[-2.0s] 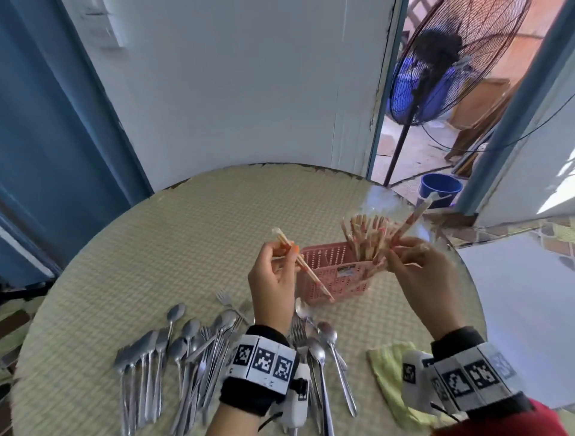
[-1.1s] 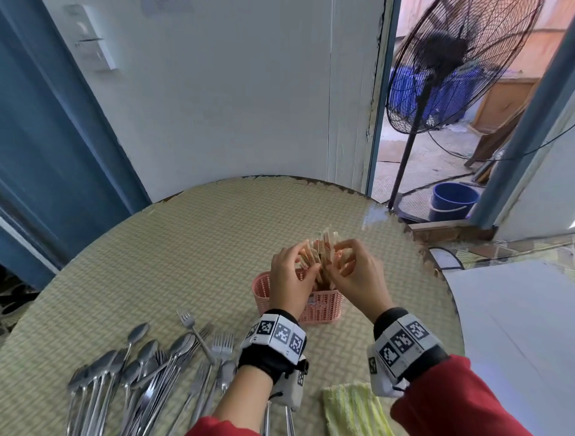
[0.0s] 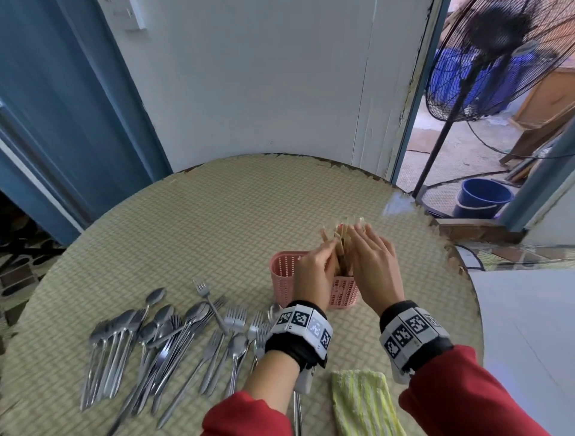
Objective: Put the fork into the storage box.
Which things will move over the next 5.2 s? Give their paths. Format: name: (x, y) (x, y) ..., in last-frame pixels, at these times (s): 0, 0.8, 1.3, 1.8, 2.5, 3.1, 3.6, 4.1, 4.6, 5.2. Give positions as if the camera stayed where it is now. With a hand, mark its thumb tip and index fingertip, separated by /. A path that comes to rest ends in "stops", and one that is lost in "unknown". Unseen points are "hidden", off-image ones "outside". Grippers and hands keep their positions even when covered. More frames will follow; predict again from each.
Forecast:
metal fork: hidden hidden hidden (212, 337) (230, 318) (229, 323) (239, 271) (296, 254) (294, 240) (299, 262)
metal fork: hidden hidden hidden (267, 363) (269, 351) (287, 326) (321, 265) (325, 253) (327, 258) (308, 253)
metal fork: hidden hidden hidden hidden hidden (269, 328) (301, 271) (311, 249) hidden hidden
left hand: (336, 254)/(335, 234) (223, 346)/(229, 330) (214, 353)/(213, 337) (212, 329)/(213, 325) (234, 316)/(228, 299) (236, 288)/(237, 287) (246, 234)/(245, 230) (285, 224)/(284, 222) (279, 214)/(280, 211) (296, 233)/(302, 230)
right hand: (350, 246)/(346, 230) (277, 340)/(266, 336) (260, 351)/(258, 345) (254, 335)/(267, 332) (265, 316)/(265, 326) (295, 294)/(298, 309) (333, 243)/(326, 238) (328, 229)/(326, 225) (330, 236)/(330, 231) (313, 244)/(317, 235)

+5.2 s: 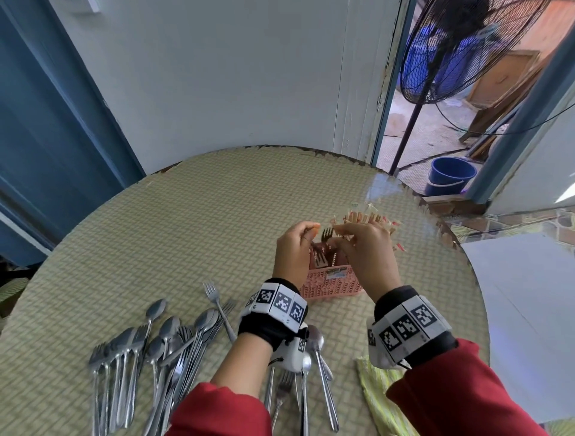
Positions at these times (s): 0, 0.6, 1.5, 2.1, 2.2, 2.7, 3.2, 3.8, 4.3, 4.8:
metal fork: hidden hidden (272, 365) (279, 326) (280, 304) (304, 250) (300, 254) hidden hidden hidden
metal fork: (278, 407) (278, 407) (284, 359) (325, 285) (323, 275) (342, 252) (319, 259) hidden hidden hidden
metal fork: hidden hidden hidden hidden hidden hidden hidden (250, 352) (253, 342) (251, 286)
metal fork: hidden hidden hidden hidden hidden hidden hidden hidden (293, 362) (301, 287)
left hand: (314, 226)/(318, 222) (267, 295)/(271, 283) (278, 338)/(276, 316) (272, 282)/(273, 280) (270, 262)/(271, 259) (294, 232)/(293, 232) (287, 248)/(293, 244) (249, 315)/(247, 301) (259, 314)/(259, 309) (251, 239)/(253, 237)
right hand: (333, 235)/(335, 225) (327, 292)/(314, 284) (296, 357)/(302, 355) (352, 270)/(344, 267) (363, 258)/(350, 252) (366, 251)/(353, 233) (335, 257)/(324, 250) (279, 313)/(293, 299) (287, 327)/(295, 312) (312, 240)/(309, 238)

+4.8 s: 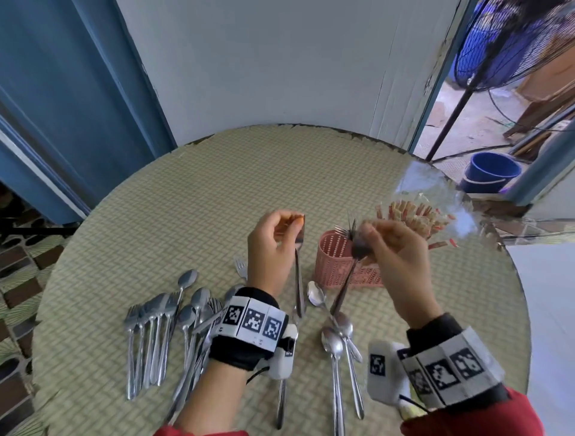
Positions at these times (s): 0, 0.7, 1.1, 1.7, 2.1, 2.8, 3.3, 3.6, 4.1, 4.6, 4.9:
metal fork: (299, 268) (374, 246) (390, 237) (375, 239) hidden hidden hidden hidden hidden hidden hidden
metal fork: (349, 274) (405, 238) (396, 239) (389, 244) hidden hidden hidden hidden hidden hidden hidden
metal fork: hidden hidden hidden hidden hidden (239, 307) (246, 303) (257, 295) (324, 212) (354, 234) hidden
metal fork: hidden hidden hidden hidden hidden (297, 344) (305, 339) (302, 312) (385, 210) (374, 237) hidden
left hand: (299, 219)/(301, 217) (353, 213)/(354, 212) (360, 210)/(365, 206) (361, 233)/(361, 216) (302, 287)/(306, 280) (246, 312)/(248, 297) (248, 296)/(250, 294) (265, 264)/(271, 269) (296, 193)/(296, 194) (346, 228)/(352, 217) (330, 240)/(332, 220)
right hand: (365, 226)/(362, 224) (423, 226)/(424, 221) (413, 232)/(404, 221) (402, 239)/(391, 228) (332, 287)/(323, 286) (293, 315)/(301, 295) (302, 294)/(297, 290) (316, 268)/(307, 262) (422, 197)/(413, 187) (387, 240)/(380, 221) (358, 241)/(346, 231)

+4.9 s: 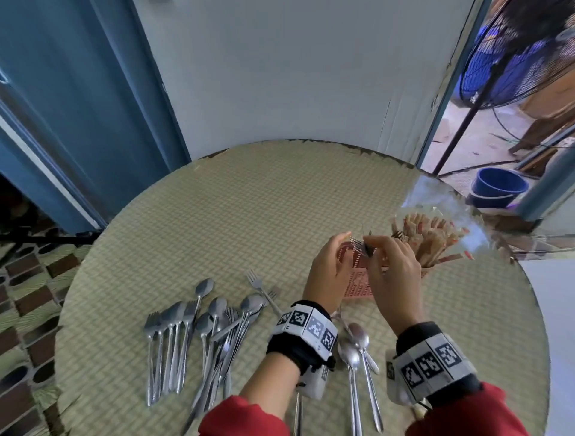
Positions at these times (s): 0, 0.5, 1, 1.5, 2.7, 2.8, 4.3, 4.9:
metal fork: (150, 360) (150, 360) (149, 350) (139, 344) (370, 239) (373, 237) hidden hidden
metal fork: (184, 347) (184, 347) (181, 344) (202, 327) (460, 236) (461, 231) hidden hidden
metal fork: (265, 293) (265, 293) (265, 293) (265, 293) (265, 293) (265, 293) (254, 289) (248, 290)
left hand: (351, 250)/(351, 231) (229, 312)/(231, 305) (149, 336)/(144, 330) (137, 338)/(138, 337) (349, 229)/(351, 224) (357, 226)/(360, 223) (231, 313)/(231, 304) (216, 289)/(217, 290)
right hand: (379, 251)/(366, 241) (259, 306)/(249, 305) (183, 319)/(189, 314) (195, 321)/(201, 314) (529, 221)/(510, 205) (515, 223)/(504, 206) (271, 305)/(271, 298) (273, 291)/(271, 297)

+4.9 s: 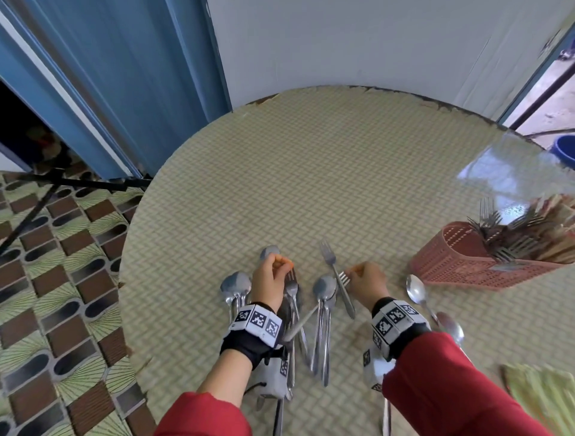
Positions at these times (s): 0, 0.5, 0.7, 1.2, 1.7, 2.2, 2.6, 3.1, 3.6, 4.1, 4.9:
metal fork: (295, 310) (329, 272) (367, 257) (546, 216) (537, 245) hidden hidden hidden hidden hidden hidden
metal fork: (347, 281) (373, 280) (409, 265) outside outside hidden hidden hidden hidden hidden hidden
metal fork: (337, 277) (337, 277) (337, 277) (337, 277) (337, 277) (337, 277) (337, 277) (327, 269) (373, 248) (503, 256) (561, 237)
metal fork: hidden (346, 370) (346, 370) (346, 370) (346, 370) (346, 370) (343, 364) (364, 315) (408, 286) outside (559, 244)
left hand: (288, 262)/(289, 263) (316, 217)/(319, 219) (354, 202)/(355, 202) (509, 174)/(501, 177) (548, 228)/(536, 210) (356, 282)/(363, 271) (308, 287)/(311, 281) (329, 272)/(318, 260) (363, 258)/(366, 244) (494, 208)/(494, 210) (546, 221)/(532, 192)
right hand: (348, 268)/(348, 275) (389, 240)/(385, 236) (436, 226)/(433, 222) outside outside (399, 307)/(387, 303) (332, 329)/(334, 335) (363, 297)/(365, 289) (425, 262)/(429, 260) outside outside

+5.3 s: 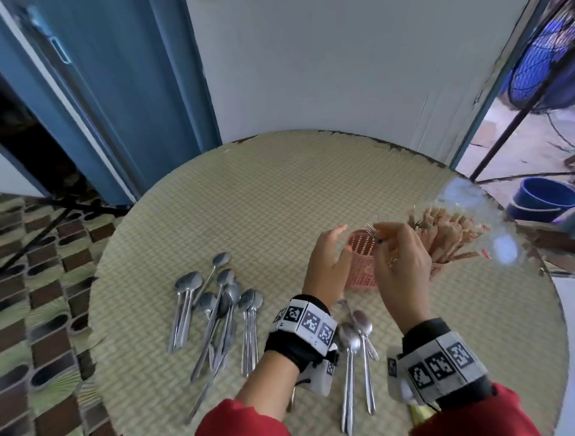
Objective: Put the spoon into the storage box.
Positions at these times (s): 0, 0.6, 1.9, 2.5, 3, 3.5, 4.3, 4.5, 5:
metal fork: (209, 379) (209, 379) hidden hidden (405, 251) (405, 251) (405, 251) (405, 251) hidden
metal spoon: (292, 363) (292, 363) (292, 363) (292, 363) (292, 363) (302, 358) (297, 310) (311, 289) (347, 218)
metal spoon: (349, 378) (349, 378) (349, 378) (349, 378) (349, 378) (355, 373) (352, 370) (347, 327) (388, 227)

